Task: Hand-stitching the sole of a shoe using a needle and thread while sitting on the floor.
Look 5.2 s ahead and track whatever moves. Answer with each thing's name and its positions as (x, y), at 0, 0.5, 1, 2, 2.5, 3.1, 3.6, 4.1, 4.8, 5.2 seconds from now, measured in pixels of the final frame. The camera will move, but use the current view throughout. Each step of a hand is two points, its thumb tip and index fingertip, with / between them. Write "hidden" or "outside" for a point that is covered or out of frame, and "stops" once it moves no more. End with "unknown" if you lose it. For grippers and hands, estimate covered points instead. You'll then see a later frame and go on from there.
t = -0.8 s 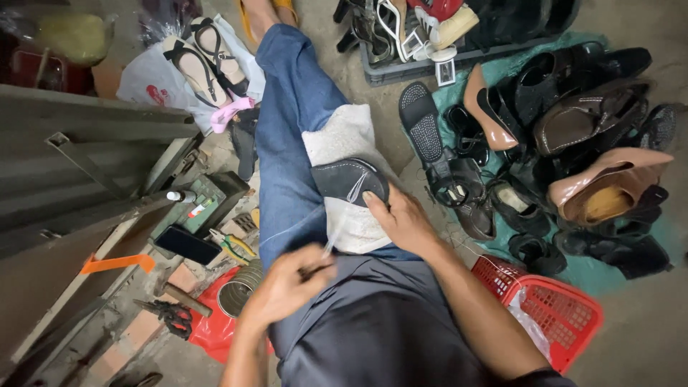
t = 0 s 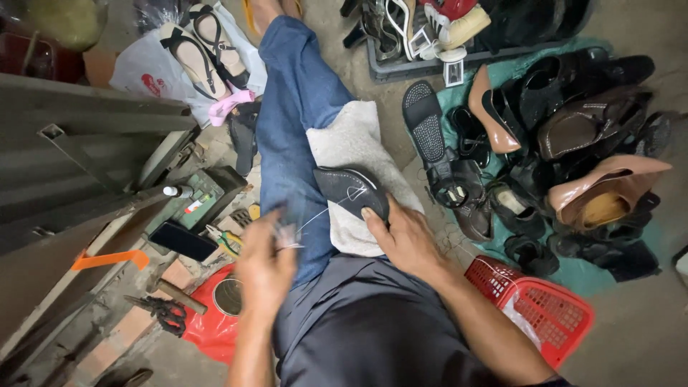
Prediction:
black shoe sole: (351, 190) (365, 183) (363, 179) (362, 181) (359, 181) (365, 180) (357, 182) (365, 177) stops
stitching awl needle: (282, 234) (359, 219) (362, 216) (228, 284) (260, 231) (327, 201) (265, 233) (369, 191) stops
white thread: (323, 211) (361, 205) (377, 190) (316, 229) (310, 219) (331, 189) (312, 188) stops
left hand: (287, 237)/(278, 215) (370, 219)/(375, 213) (380, 215)/(381, 212) (238, 292)/(240, 279) (262, 256)/(260, 243) (331, 222)/(328, 193) (257, 257)/(266, 244) (368, 202)/(390, 185) (366, 199)/(387, 183) (363, 201)/(385, 185)
right hand: (370, 213)/(372, 205) (390, 209)/(389, 209) (505, 162)/(494, 188) (392, 199)/(397, 198) (389, 197)/(388, 196) (392, 191)/(387, 190) (387, 193)/(385, 191) (389, 193)/(388, 188) stops

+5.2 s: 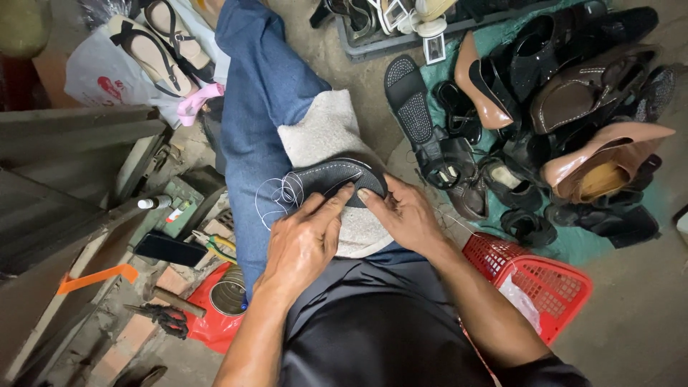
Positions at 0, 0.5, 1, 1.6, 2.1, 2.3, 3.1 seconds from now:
black shoe sole: (337, 181) (334, 187) (314, 203) (304, 214) (308, 210) (317, 219) (299, 206)
stitching awl needle: (335, 197) (323, 208) (296, 207) (292, 208) (275, 218) (269, 222) (248, 234)
white thread: (282, 197) (282, 197) (282, 197) (282, 197) (304, 204) (312, 207) (285, 203)
left hand: (335, 211)/(358, 191) (311, 225)/(339, 211) (280, 223)/(306, 209) (286, 216)/(291, 216) (292, 217)/(293, 212) (295, 227)/(297, 222) (265, 239)/(243, 257)
right hand: (366, 197)/(365, 183) (346, 207)/(364, 212) (311, 217)/(333, 216) (368, 181)/(369, 166) (355, 200)/(343, 201) (340, 203)/(330, 188) (345, 220)/(348, 223)

